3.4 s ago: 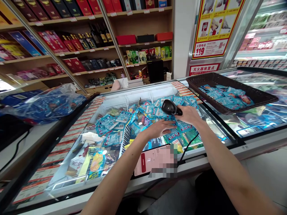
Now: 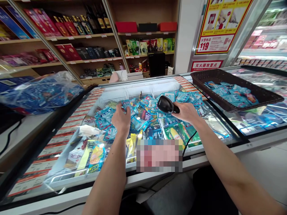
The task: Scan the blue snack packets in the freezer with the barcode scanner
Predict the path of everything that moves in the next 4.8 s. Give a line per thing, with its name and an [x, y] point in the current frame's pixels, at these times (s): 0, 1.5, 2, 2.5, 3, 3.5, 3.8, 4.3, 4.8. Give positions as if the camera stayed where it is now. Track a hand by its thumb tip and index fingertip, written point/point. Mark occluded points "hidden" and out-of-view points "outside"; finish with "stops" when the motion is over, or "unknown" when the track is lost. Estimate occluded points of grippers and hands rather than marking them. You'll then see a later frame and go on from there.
black barcode scanner: [166, 105] [171, 100] [169, 103] [168, 105] [164, 112] stops
blue snack packet: hidden [161, 112] [155, 116] [149, 117] [145, 108] [146, 107] [146, 107] [147, 107] [141, 106]
left hand: [129, 108]/[123, 105] [161, 116]/[162, 109] [160, 118]/[159, 111] [154, 114]/[150, 112] [142, 107]/[139, 104] [145, 107]/[140, 103] [145, 107]/[140, 103] [146, 107]/[141, 103] [141, 106]/[135, 101]
right hand: [173, 112]/[174, 107] [176, 107]/[179, 104] [174, 110]/[177, 106] [174, 112]/[175, 108] [172, 117]/[172, 112] stops

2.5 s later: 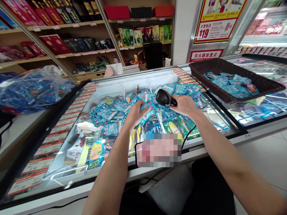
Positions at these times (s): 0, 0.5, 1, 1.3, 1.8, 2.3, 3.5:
black barcode scanner: [165, 99] [161, 106] [160, 107] [160, 107] [160, 107] [160, 105] [164, 99]
blue snack packet: [145, 112] [140, 103] [141, 101] [142, 101] [142, 101] [137, 100] hidden
left hand: [150, 108]/[146, 106] [137, 102]/[134, 98] [140, 101]/[135, 98] [141, 102]/[135, 98] [142, 102]/[136, 98] [136, 101]/[130, 95] [151, 109]/[155, 101]
right hand: [171, 106]/[173, 101] [169, 111]/[169, 106] [168, 112]/[168, 107] [168, 112]/[167, 107] [167, 112]/[167, 107] [168, 111]/[168, 105] [171, 106]/[172, 101]

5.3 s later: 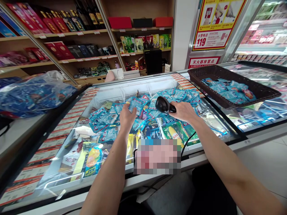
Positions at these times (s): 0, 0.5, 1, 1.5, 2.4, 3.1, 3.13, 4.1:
black barcode scanner: [164, 105] [160, 109] [160, 109] [161, 108] [164, 104] stops
blue snack packet: [136, 106] [132, 100] [135, 101] [131, 102] [119, 111] [122, 110] [122, 110] hidden
blue snack packet: hidden hidden hidden hidden hidden [151, 104] [151, 104] [142, 103]
left hand: [136, 108]/[131, 105] [134, 104]/[130, 103] [136, 105]/[133, 103] [131, 105]/[128, 103] [130, 113]/[135, 109] [151, 114]/[152, 106] [151, 114]/[152, 107] [137, 105]/[136, 105]

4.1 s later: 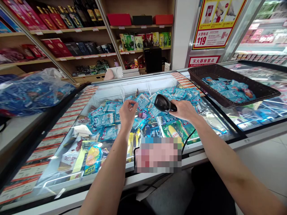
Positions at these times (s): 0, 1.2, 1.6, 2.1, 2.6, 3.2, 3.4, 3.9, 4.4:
blue snack packet: [142, 102] [143, 102] [141, 102] [122, 107] stops
blue snack packet: hidden hidden hidden hidden [151, 111] [146, 107] stops
left hand: [137, 104]/[136, 104] [141, 105]/[140, 102] [137, 104]/[136, 101] [134, 107]/[130, 102] [155, 116]/[149, 111] [147, 110]/[141, 105] [145, 109]/[140, 104] stops

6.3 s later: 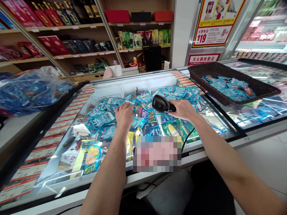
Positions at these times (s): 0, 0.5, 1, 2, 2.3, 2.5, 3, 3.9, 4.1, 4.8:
blue snack packet: [146, 98] [146, 98] [142, 105] [141, 100] [143, 101] [143, 100] [144, 101] [144, 101] [144, 101] [138, 105]
left hand: [134, 109]/[136, 106] [148, 110]/[148, 102] [144, 107]/[142, 106] [142, 108]/[134, 97] [141, 107]/[138, 96] [142, 107]/[139, 96] [143, 108]/[140, 97] [143, 108]/[140, 97] [143, 108]/[139, 97] [145, 109]/[147, 108]

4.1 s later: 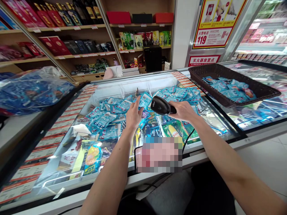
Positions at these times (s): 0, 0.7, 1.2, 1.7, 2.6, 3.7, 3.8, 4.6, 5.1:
black barcode scanner: [161, 106] [163, 104] [166, 100] [167, 98] [165, 99] [162, 105] [161, 105] [160, 107] [160, 107]
blue snack packet: [145, 102] [139, 106] [125, 106] stops
blue snack packet: hidden hidden [154, 105] [154, 105] [148, 108] [143, 101] stops
left hand: [144, 108]/[140, 97] [146, 110]/[148, 109] [141, 109]/[138, 106] [158, 116]/[162, 108] [146, 107]/[146, 105] [142, 106]/[139, 99] [141, 106]/[136, 97] [140, 106]/[139, 99] [140, 106]/[140, 100]
right hand: [170, 113]/[169, 107] [170, 111]/[170, 105] [171, 108]/[173, 102] [172, 105]/[175, 100] [171, 107]/[173, 102] [170, 112]/[169, 106] [169, 113]/[169, 106] [168, 113]/[166, 106] [167, 113]/[167, 107]

